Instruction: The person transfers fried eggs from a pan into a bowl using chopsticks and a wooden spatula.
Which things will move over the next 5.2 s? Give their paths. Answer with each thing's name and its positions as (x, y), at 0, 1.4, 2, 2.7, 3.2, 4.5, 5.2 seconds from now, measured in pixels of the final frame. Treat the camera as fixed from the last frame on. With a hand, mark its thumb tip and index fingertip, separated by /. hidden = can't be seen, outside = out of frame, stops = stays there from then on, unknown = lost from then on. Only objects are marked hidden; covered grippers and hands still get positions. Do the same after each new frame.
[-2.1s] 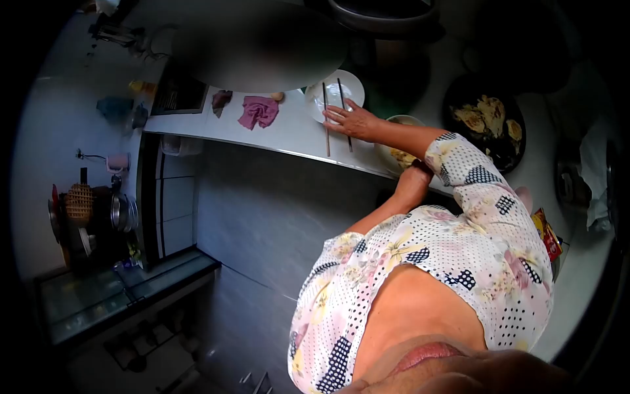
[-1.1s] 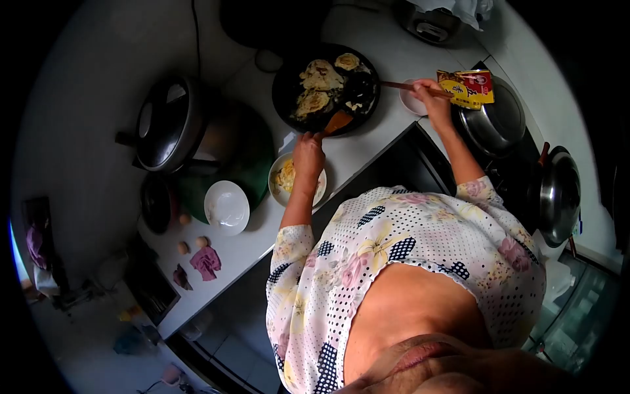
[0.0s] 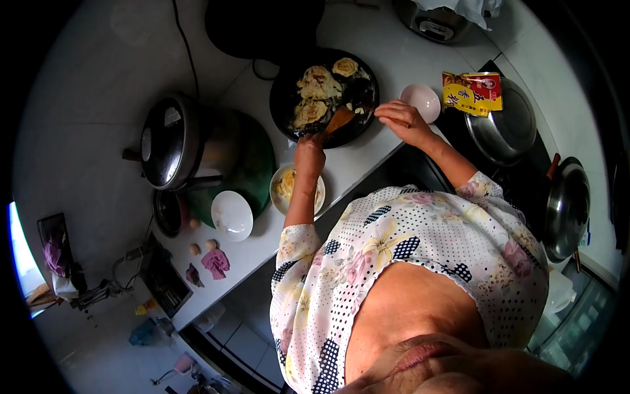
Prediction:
wooden spatula: (337, 121) (340, 124) (339, 123) (333, 123) (333, 121) (288, 214) (305, 147)
pair of brown chopsticks: (379, 110) (384, 116) (394, 112) (365, 116) (379, 114) (333, 162) (384, 110)
left hand: (315, 145)/(324, 133) (320, 145)/(326, 136) (318, 145)/(325, 136) (316, 146)/(322, 136) (316, 142)/(324, 132) (286, 242)/(283, 234) (289, 162)/(296, 155)
right hand: (383, 119)/(378, 114) (384, 120)/(381, 114) (391, 114)/(389, 108) (370, 125)/(366, 120) (377, 119)/(374, 113) (334, 159)/(331, 159) (385, 114)/(381, 108)

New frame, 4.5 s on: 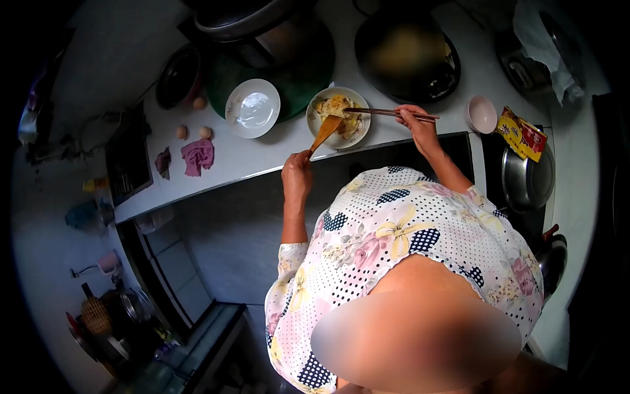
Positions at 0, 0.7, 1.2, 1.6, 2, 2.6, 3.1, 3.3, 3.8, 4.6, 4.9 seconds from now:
wooden spatula: (324, 134) (380, 83) (399, 87) (413, 83) (415, 83) (412, 84) (414, 81) (413, 82) (408, 81) (406, 80) (399, 79)
pair of brown chopsticks: (391, 113) (468, 100) (475, 105) (470, 102) (468, 107) (460, 99) (459, 107) (448, 101) (459, 103) (456, 106) (441, 100)
left hand: (306, 161)/(307, 152) (358, 87)/(367, 84) (380, 96)/(391, 90) (384, 95)/(396, 88) (388, 94)/(398, 88) (389, 98)/(397, 91) (389, 94)/(401, 86) (390, 95)/(400, 88) (387, 94)/(395, 88) (385, 93)/(394, 86) (379, 97)/(387, 88)
right hand: (403, 111)/(399, 108) (468, 106)/(469, 99) (474, 107)/(475, 101) (470, 103)/(471, 97) (466, 109)/(467, 102) (462, 106)/(462, 99) (458, 111)/(459, 104) (449, 115)/(449, 106) (457, 106)/(458, 98) (454, 107)/(455, 100) (445, 109)/(445, 102)

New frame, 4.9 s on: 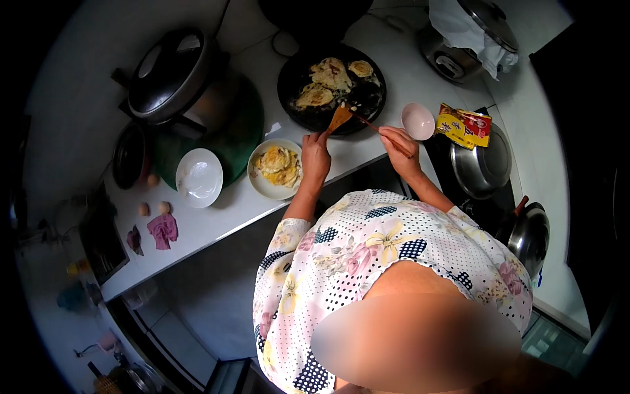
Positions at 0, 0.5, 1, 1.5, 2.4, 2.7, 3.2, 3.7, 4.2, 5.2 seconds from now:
wooden spatula: (338, 119) (281, 181) (298, 148) (311, 117) (330, 89) (328, 108) (333, 102) (343, 101) (337, 113) (324, 121)
pair of brown chopsticks: (379, 130) (379, 135) (353, 107) (371, 111) (390, 96) (388, 97) (394, 105) (390, 112) (414, 109) (370, 130)
small round fried egg: (360, 68) (360, 68) (360, 68) (360, 68) (345, 79) (344, 86) (349, 92) (368, 94) (371, 92) (340, 102)
oval fried egg: (315, 96) (315, 96) (315, 96) (329, 104) (321, 108) stops
left hand: (322, 142)/(328, 131) (282, 208)/(279, 200) (291, 185)/(289, 174) (302, 140)/(304, 131) (308, 113)/(319, 98) (308, 126)/(317, 117) (315, 119)/(326, 108) (319, 123)/(327, 114) (312, 134)/(323, 123) (311, 147)/(315, 137)
right hand: (385, 138)/(384, 131) (383, 135)/(380, 128) (353, 106)/(351, 100) (378, 111)/(375, 106) (395, 95)/(392, 91) (391, 97)/(390, 92) (394, 104)/(393, 99) (392, 111)/(390, 106) (415, 110)/(415, 103) (377, 140)/(378, 131)

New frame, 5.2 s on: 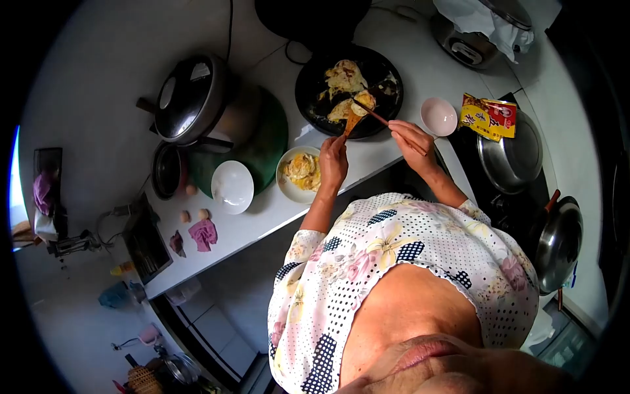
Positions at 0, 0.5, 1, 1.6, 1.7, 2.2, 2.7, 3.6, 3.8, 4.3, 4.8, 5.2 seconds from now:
wooden spatula: (351, 122) (362, 119) (351, 124) (309, 197) (311, 198) (332, 153) (323, 129) (337, 124) (340, 128) (318, 116) (332, 123) (345, 124)
pair of brown chopsticks: (388, 124) (429, 117) (412, 116) (341, 158) (343, 159) (409, 127) (418, 119) (411, 115) (405, 118) (412, 107) (403, 122) (411, 121)
small round fried egg: (363, 103) (376, 105) (364, 106) (298, 166) (304, 168) stops
oval fried egg: (342, 110) (342, 110) (342, 110) (342, 110) (342, 110) (342, 110) (342, 110) (357, 119) (359, 118) (355, 120) (358, 118) (365, 117)
left hand: (342, 147)/(345, 137) (351, 137)/(355, 129) (342, 148)/(345, 137) (308, 224)/(305, 218) (310, 227)/(308, 221) (320, 183)/(321, 174) (308, 150)/(311, 142) (319, 150)/(324, 139) (321, 150)/(328, 141) (301, 135)/(309, 126) (310, 134)/(320, 128) (323, 142)/(331, 132)
right hand: (396, 133)/(394, 125) (430, 116)/(429, 111) (419, 115)/(417, 111) (348, 152)/(344, 150) (348, 152)/(344, 151) (413, 121)/(408, 118) (421, 117)/(419, 111) (412, 112)/(408, 107) (409, 116)/(406, 111) (416, 103)/(414, 98) (409, 119)/(405, 115) (412, 119)/(410, 115)

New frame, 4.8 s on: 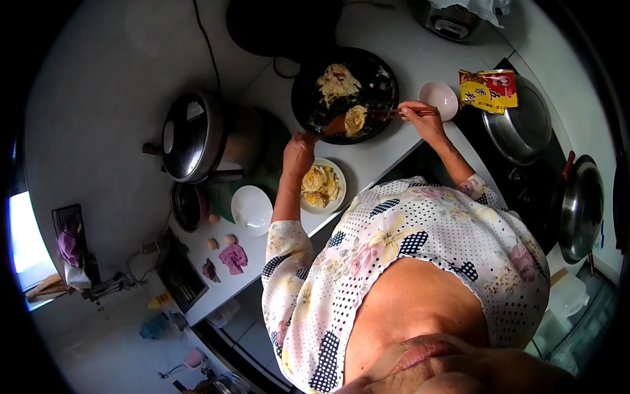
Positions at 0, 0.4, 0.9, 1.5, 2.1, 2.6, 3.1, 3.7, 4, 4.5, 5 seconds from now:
wooden spatula: (331, 129) (344, 128) (346, 120) (346, 118) (336, 131) (338, 125) (345, 134) (311, 122) (311, 110) (311, 134) (318, 114)
pair of brown chopsticks: (400, 112) (407, 110) (407, 109) (413, 104) (412, 102) (398, 107) (420, 102) (394, 97) (370, 63) (369, 80) (372, 89)
oval fried egg: (355, 119) (362, 116) (361, 108) (367, 108) (365, 110) (350, 112) (367, 100) (360, 117) (354, 123) stops
large irregular fried egg: (338, 83) (338, 83) (338, 83) (338, 83) (338, 83) (338, 83) (338, 83) (338, 83) (331, 85) (322, 108) (325, 98)
left hand: (312, 144)/(321, 137) (328, 149)/(333, 138) (328, 146)/(336, 132) (332, 142)/(339, 129) (320, 154)/(328, 142) (324, 149)/(331, 134) (327, 152)/(335, 143) (298, 142)/(304, 133) (298, 131)/(304, 122) (304, 151)/(306, 141) (310, 140)/(314, 126)
right hand: (404, 108)/(400, 105) (408, 108)/(405, 103) (407, 105)/(403, 102) (412, 102)/(409, 97) (415, 98)/(412, 95) (400, 104)/(397, 101) (422, 100)/(419, 96) (396, 90)/(393, 89) (367, 62)/(364, 58) (364, 80)/(361, 75) (372, 85)/(369, 81)

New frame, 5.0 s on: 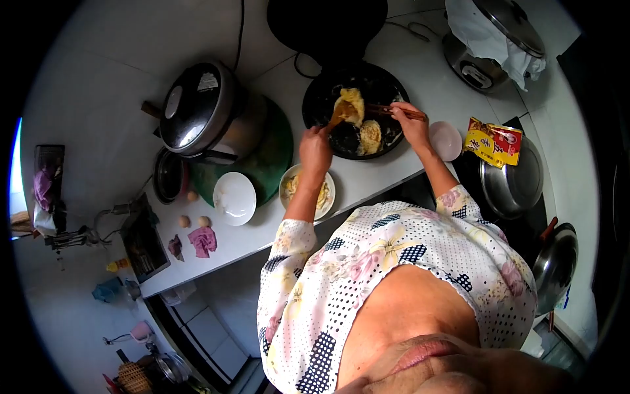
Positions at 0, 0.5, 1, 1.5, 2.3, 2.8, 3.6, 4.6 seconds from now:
wooden spatula: (338, 117) (338, 117) (337, 118) (332, 125) (334, 124) (340, 118) (347, 94) (340, 120)
pair of brown chopsticks: (394, 111) (407, 111) (389, 111) (385, 117) (389, 113) (402, 112) (410, 106) (404, 117)
left hand: (322, 139)/(330, 128) (320, 140)/(327, 130) (323, 141)/(328, 132) (318, 150)/(325, 138) (321, 146)/(326, 136) (326, 142)/(333, 128) (340, 110)/(343, 105) (328, 141)/(333, 132)
right hand: (395, 108)/(393, 103) (410, 109)/(408, 105) (395, 108)/(392, 105) (392, 114)/(389, 111) (394, 110)/(391, 107) (408, 109)/(405, 104) (407, 104)/(406, 100) (406, 116)/(405, 112)

